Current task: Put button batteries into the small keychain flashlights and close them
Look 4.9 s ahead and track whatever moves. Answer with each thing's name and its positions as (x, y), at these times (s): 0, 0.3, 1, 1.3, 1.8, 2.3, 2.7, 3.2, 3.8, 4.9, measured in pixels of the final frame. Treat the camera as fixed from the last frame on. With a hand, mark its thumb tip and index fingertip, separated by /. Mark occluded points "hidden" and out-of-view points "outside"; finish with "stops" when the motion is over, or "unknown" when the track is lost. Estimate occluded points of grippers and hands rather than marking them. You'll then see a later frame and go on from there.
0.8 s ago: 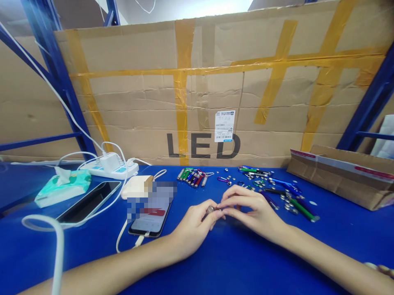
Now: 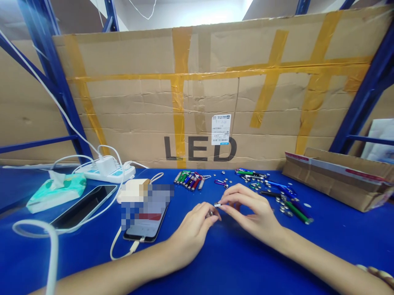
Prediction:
silver keychain flashlight: (213, 209) (214, 213) (212, 218) (213, 218) (213, 218) (213, 217) (215, 218) (216, 220) (213, 217) (213, 223)
left hand: (214, 215)/(217, 224) (217, 218)/(213, 228) (214, 222)/(219, 230) (214, 222)/(218, 231) (215, 221)/(219, 230) (217, 222)/(221, 224) (214, 222)/(221, 226) (214, 223)/(223, 219) (214, 218)/(219, 218) (217, 226)/(222, 212)
right hand: (224, 205)/(220, 206) (221, 211)/(217, 213) (220, 214)/(216, 219) (220, 215)/(217, 218) (219, 216)/(217, 219) (220, 216)/(218, 217) (217, 218)/(220, 220) (216, 218)/(220, 221) (214, 218)/(222, 221) (217, 222)/(222, 226)

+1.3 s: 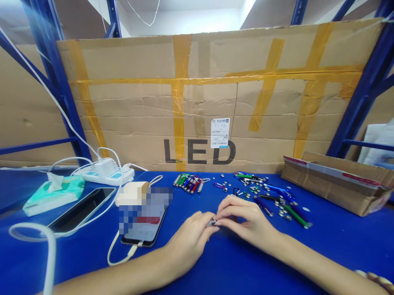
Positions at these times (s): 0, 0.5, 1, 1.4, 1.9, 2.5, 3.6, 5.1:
left hand: (213, 225)/(217, 235) (214, 225)/(218, 234) (216, 226)/(220, 228) (213, 226)/(220, 230) (213, 226)/(222, 223) (213, 222)/(218, 221) (216, 230)/(221, 216) (212, 224)/(219, 213)
right hand: (219, 219)/(216, 222) (218, 220)/(216, 223) (219, 219)/(217, 221) (216, 222)/(219, 224) (215, 221)/(219, 225) (213, 222)/(221, 225) (216, 226)/(221, 230) (214, 220)/(218, 220)

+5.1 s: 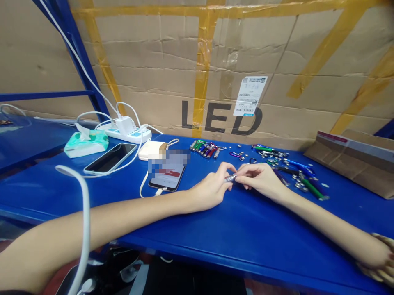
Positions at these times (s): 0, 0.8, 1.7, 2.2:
left hand: (229, 183)/(237, 174) (230, 182)/(238, 175) (229, 189)/(240, 180) (229, 187)/(234, 185)
right hand: (233, 179)/(234, 180) (234, 178)/(234, 180) (235, 180)/(242, 191) (234, 182)/(240, 190)

